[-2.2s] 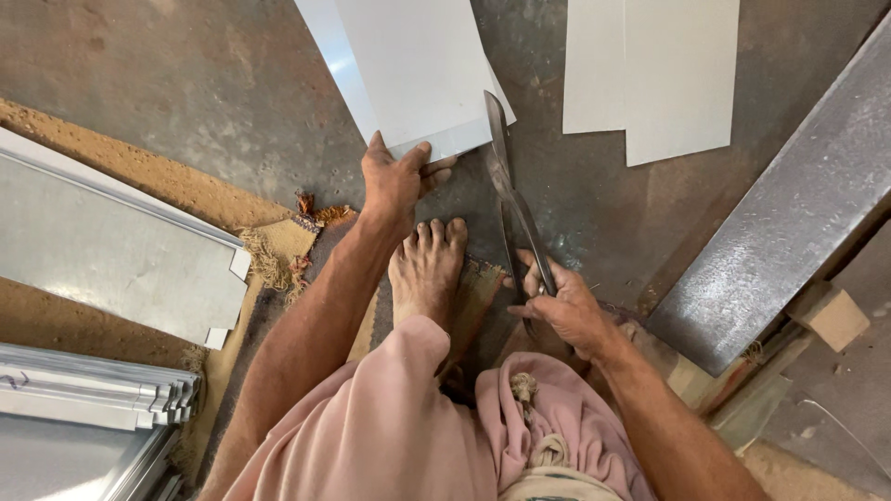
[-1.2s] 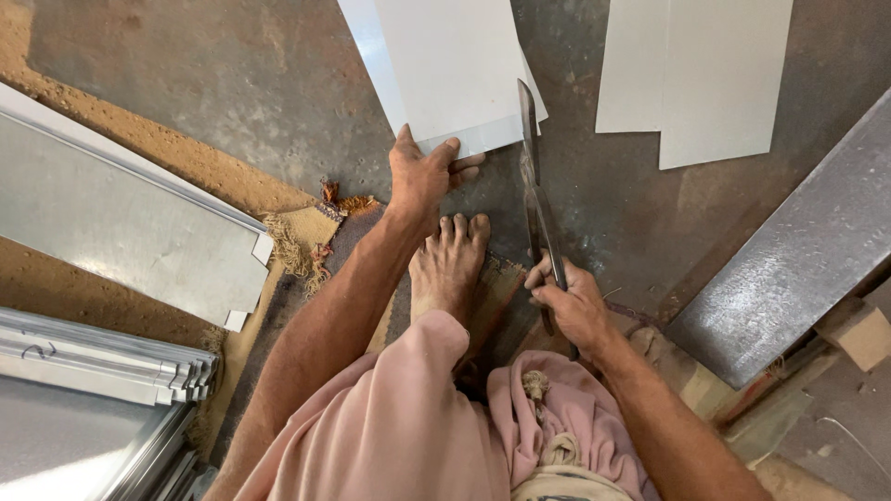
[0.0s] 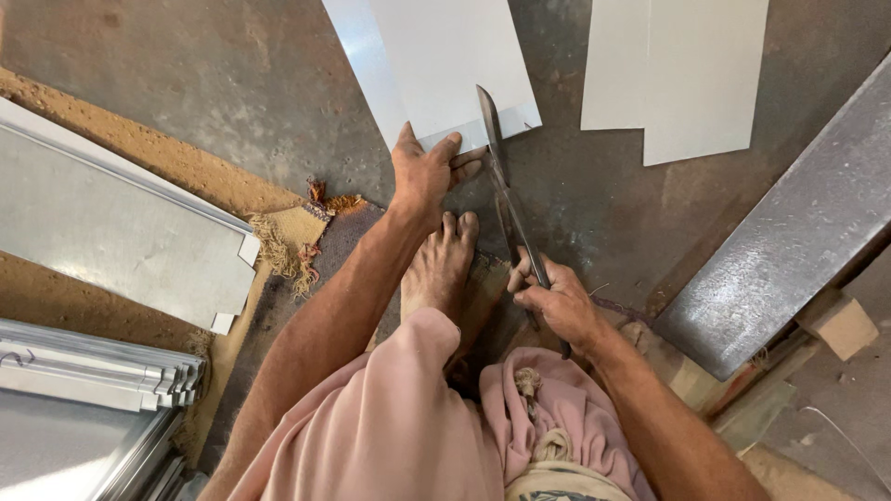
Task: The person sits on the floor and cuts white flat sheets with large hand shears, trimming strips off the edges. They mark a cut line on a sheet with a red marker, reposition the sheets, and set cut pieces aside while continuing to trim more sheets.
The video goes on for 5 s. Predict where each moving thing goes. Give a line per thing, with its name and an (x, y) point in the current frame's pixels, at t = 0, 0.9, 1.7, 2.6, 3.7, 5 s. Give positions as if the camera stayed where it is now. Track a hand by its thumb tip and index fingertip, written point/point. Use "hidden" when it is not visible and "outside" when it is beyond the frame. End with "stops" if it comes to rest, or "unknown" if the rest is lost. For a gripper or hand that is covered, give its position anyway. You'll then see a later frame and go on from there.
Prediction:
large metal hand shears: (505, 202) (508, 211) (502, 204) (499, 200) (492, 208) (569, 212)
small notched metal template strip: (476, 131) (480, 133) (490, 131) (493, 130) (503, 129) hidden
long white metal sheet: (452, 63) (457, 61) (467, 67) (465, 66) (469, 47) outside
left hand: (452, 137)/(441, 121) (461, 134)/(448, 123) (471, 136)/(459, 130) (441, 149)/(439, 151) (454, 145)/(453, 147) (430, 172)/(404, 147)
right hand: (520, 298)/(516, 289) (524, 301)/(516, 295) (512, 295)/(505, 279) (517, 291)/(512, 289) (529, 297)/(523, 297) outside

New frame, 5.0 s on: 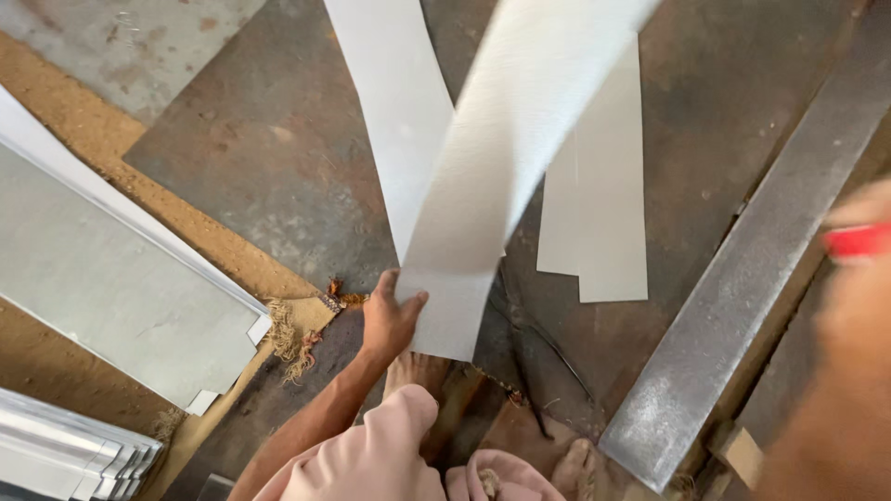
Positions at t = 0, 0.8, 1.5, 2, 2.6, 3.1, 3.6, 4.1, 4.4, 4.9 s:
long white metal sheet: (508, 146) (431, 238) (432, 252) (425, 244) (425, 241) (427, 244) (428, 238) (437, 253) (438, 264) (440, 272)
long white metal sheet: (610, 181) (610, 181) (610, 181) (608, 241) (599, 235) (621, 231) (598, 210) (549, 212) stops
red marker: (858, 241) (462, 336) hidden hidden hidden hidden hidden hidden hidden hidden
left hand: (424, 289)/(405, 269) (378, 337)/(375, 317) (381, 340)/(377, 329) (375, 349)/(371, 337) (372, 351)/(368, 339) (373, 351)/(369, 339) (372, 355)/(369, 345) (393, 341)/(383, 319) (399, 348)/(389, 324) (384, 355)/(380, 337)
right hand: (711, 239)/(743, 211) (459, 355)/(473, 333) (471, 319)/(487, 292) (614, 287)/(639, 279) (601, 282)/(630, 278) (657, 258)/(655, 248) (598, 272)/(620, 260) (458, 355)/(463, 323) (464, 359)/(466, 332) (464, 361)/(464, 335)

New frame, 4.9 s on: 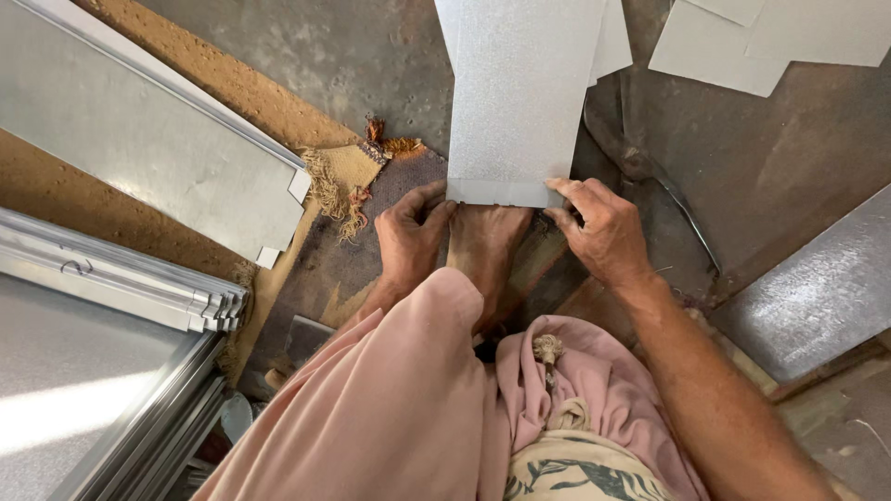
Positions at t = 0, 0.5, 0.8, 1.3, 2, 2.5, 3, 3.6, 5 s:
large metal hand shears: (643, 173) (643, 173) (643, 173) (643, 173) (632, 180) (613, 193) (588, 155) (582, 151) (568, 161)
small notched metal template strip: (504, 192) (500, 193) (500, 192) (498, 185) (493, 75) (506, 35) (515, 80) (519, 83) (542, 79)
long white metal sheet: (522, 90) (513, 100) (513, 102) (510, 82) outside outside outside outside (519, 0)
left hand: (450, 205)/(444, 182) (445, 203)/(436, 186) (445, 205)/(431, 181) (475, 175)/(471, 156) (461, 66)/(444, 42) (478, 31)/(456, 12) (490, 77)/(468, 56) (495, 81)/(474, 63) (517, 79)/(498, 65)
right hand: (548, 214)/(550, 182) (548, 212)/(548, 181) (549, 213)/(550, 183) (548, 205)/(546, 177) (625, 258)/(678, 205) (625, 283)/(622, 253) (582, 254)/(578, 207) (579, 246)/(573, 243) (567, 261)/(561, 246)

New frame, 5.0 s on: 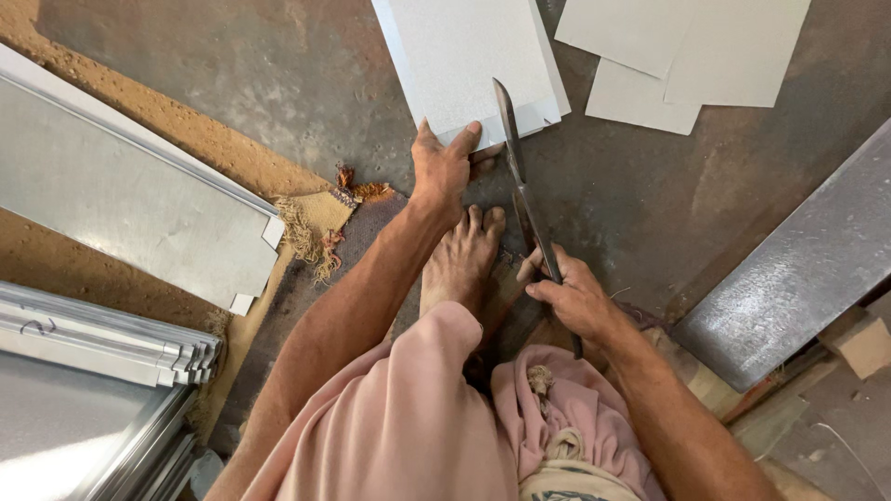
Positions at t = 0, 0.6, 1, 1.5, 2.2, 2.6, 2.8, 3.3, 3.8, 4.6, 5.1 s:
large metal hand shears: (525, 198) (527, 203) (519, 201) (519, 204) (514, 201) (518, 214) (516, 215) (503, 213) (505, 209) (577, 277) (577, 277)
small notched metal template strip: (497, 127) (498, 127) (509, 123) (512, 125) (509, 124) (515, 117) (517, 118) (520, 122) (522, 124) (631, 172) (649, 196)
long white metal sheet: (471, 61) (475, 53) (478, 57) (479, 63) (479, 58) (485, 55) (488, 57) (488, 61) (487, 58) outside outside
left hand: (474, 127)/(457, 115) (480, 124)/(463, 122) (486, 126)/(471, 126) (487, 127)/(472, 128) (452, 138)/(452, 141) (465, 144)/(462, 147) (465, 144)/(464, 145) (465, 146)/(462, 145) (469, 146)/(468, 147) (491, 229)/(491, 232) (472, 241)/(479, 211)
right hand: (534, 289)/(527, 276) (538, 291)/(531, 279) (533, 292)/(527, 282) (535, 289)/(528, 282) (536, 278)/(530, 276) (542, 301)/(538, 295) (540, 301)/(536, 295) (527, 298)/(523, 291) (547, 290)/(541, 286) (648, 139)/(655, 115) (673, 169)/(668, 161)

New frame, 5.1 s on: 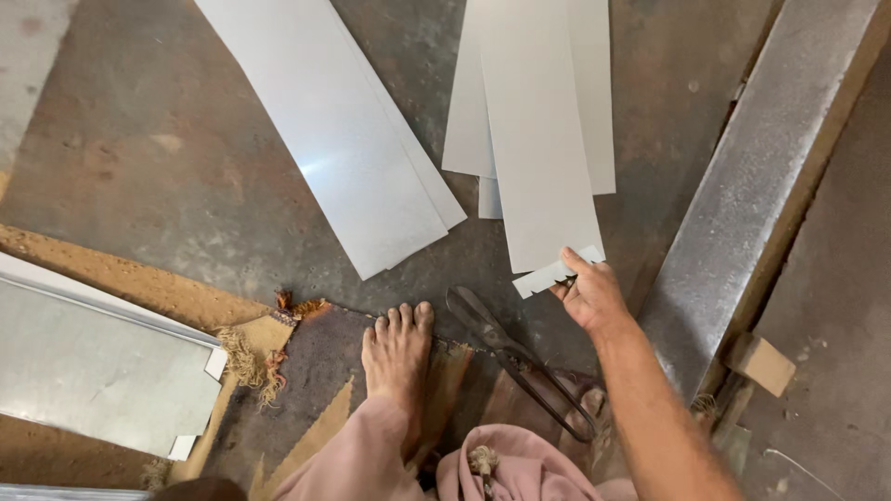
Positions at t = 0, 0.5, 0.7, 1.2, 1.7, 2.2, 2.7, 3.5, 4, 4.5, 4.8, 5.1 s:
small notched metal template strip: (557, 273) (540, 300) (539, 305) (545, 339) (477, 271) (481, 265) (471, 255) (466, 263) (402, 254) (395, 273) (391, 277) (386, 280)
long white metal sheet: (537, 128) (519, 238) stops
long white metal sheet: (327, 132) (327, 132) (327, 132) (327, 132) (327, 132) (335, 274) (314, 288) (294, 300) (288, 295) (263, 301) (255, 304) (252, 305)
left hand: (415, 339)/(416, 310) (414, 335)/(416, 312) (411, 343)/(416, 312) (416, 337)/(419, 308) (362, 266)/(344, 249) (356, 259)/(360, 264) (360, 282)/(359, 273) (365, 296)/(356, 281) (357, 300)/(348, 284) (358, 306)/(353, 287) (353, 303)/(350, 289) (349, 302)/(332, 296)
right hand: (567, 249)/(564, 243) (550, 276)/(540, 276) (547, 280)/(537, 281) (528, 300)/(525, 309) (454, 242)/(459, 231) (452, 239)/(452, 230) (459, 258)/(453, 243) (456, 264)/(457, 252) (437, 224)/(442, 226) (427, 246)/(431, 247) (420, 260)/(427, 241) (428, 278)/(417, 252)

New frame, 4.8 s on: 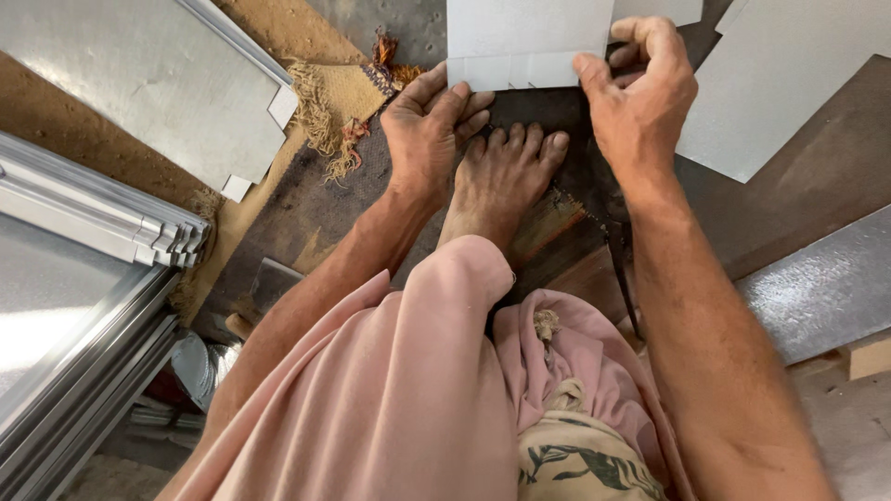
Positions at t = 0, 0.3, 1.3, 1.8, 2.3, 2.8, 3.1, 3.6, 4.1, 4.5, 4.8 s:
large metal hand shears: (613, 230) (613, 230) (613, 230) (613, 230) (613, 230) (610, 220) (605, 198) (615, 146) (613, 132) (607, 132) (594, 151)
small notched metal template strip: (523, 70) (519, 71) (528, 69) (531, 68) (525, 67) (554, 2) outside (549, 19) (549, 25) (549, 26) (561, 25)
long white metal sheet: (529, 31) (521, 34) (530, 33) (534, 30) (527, 27) outside outside outside outside outside outside
left hand: (459, 87)/(459, 64) (457, 84)/(435, 65) (454, 89)/(448, 73) (455, 89)/(451, 74) (491, 55)/(482, 32) outside outside (514, 13)/outside (517, 22)/outside (515, 22)/outside (525, 19)/outside
right hand: (579, 59)/(608, 31) (575, 92)/(587, 45) (594, 91)/(596, 55) (596, 88)/(596, 56) (584, 85)/(593, 47) (610, 303)/(640, 294) (603, 298)/(618, 290) (589, 269)/(587, 260) (581, 252)/(577, 248) (581, 249)/(572, 244) (581, 276)/(575, 270)

